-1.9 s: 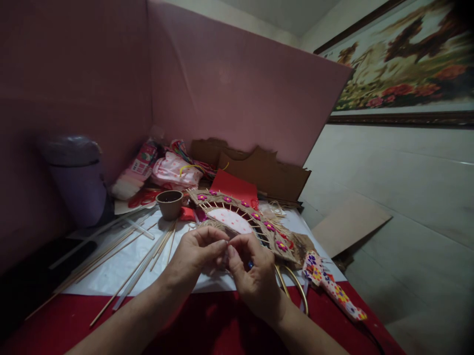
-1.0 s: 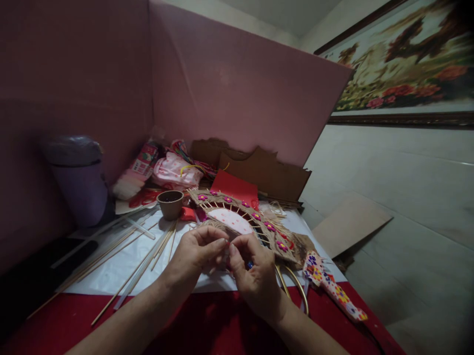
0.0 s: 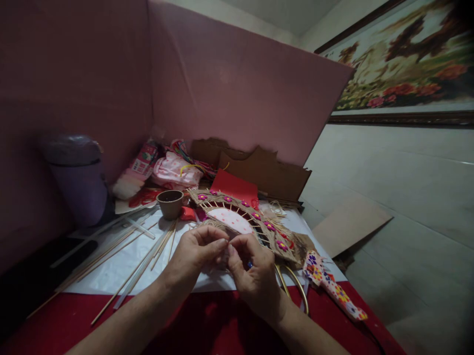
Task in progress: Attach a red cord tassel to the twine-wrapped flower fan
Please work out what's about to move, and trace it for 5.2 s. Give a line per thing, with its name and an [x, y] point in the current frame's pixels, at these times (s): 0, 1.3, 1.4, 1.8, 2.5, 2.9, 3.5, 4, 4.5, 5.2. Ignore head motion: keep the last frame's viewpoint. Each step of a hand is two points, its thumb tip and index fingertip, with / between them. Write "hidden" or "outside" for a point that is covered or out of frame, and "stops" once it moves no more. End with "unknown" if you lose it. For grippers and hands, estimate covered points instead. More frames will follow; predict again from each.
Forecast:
thin red cord: [230, 243] [231, 240] [231, 240] [233, 237] [237, 230] [239, 231] [231, 237] [229, 239] [226, 241] [232, 240]
right hand: [230, 250]/[228, 253] [233, 249]/[230, 248] [233, 248]/[229, 247] [234, 246]/[231, 245] [238, 241]/[236, 240] [242, 239]/[239, 237] [233, 244]/[231, 245] [231, 247]/[227, 249] [229, 247]/[225, 251] [233, 247]/[232, 251]

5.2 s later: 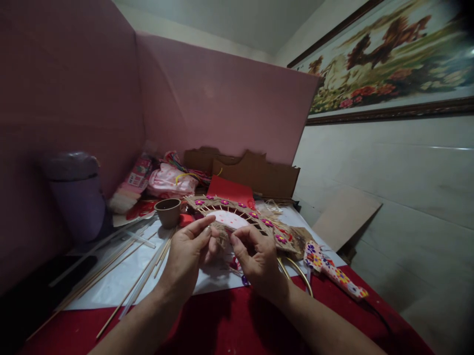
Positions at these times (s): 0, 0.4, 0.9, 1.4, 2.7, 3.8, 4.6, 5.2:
left hand: [221, 226]/[216, 218] [225, 234]/[222, 233] [225, 236]/[226, 230] [228, 234]/[229, 236] stops

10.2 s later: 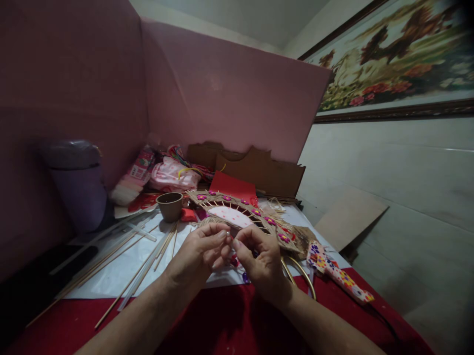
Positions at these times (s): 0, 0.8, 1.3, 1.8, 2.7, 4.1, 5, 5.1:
left hand: [232, 233]/[228, 231] [233, 232]/[233, 230] [237, 233]/[235, 233] [234, 227]/[226, 241] [228, 224]/[226, 235] [232, 231]/[230, 237] [231, 234]/[229, 232] [231, 235]/[229, 231]
right hand: [234, 243]/[235, 250] [237, 233]/[241, 241] [236, 234]/[238, 243] [230, 237]/[233, 243] [231, 241]/[229, 245] [236, 240]/[239, 249] stops

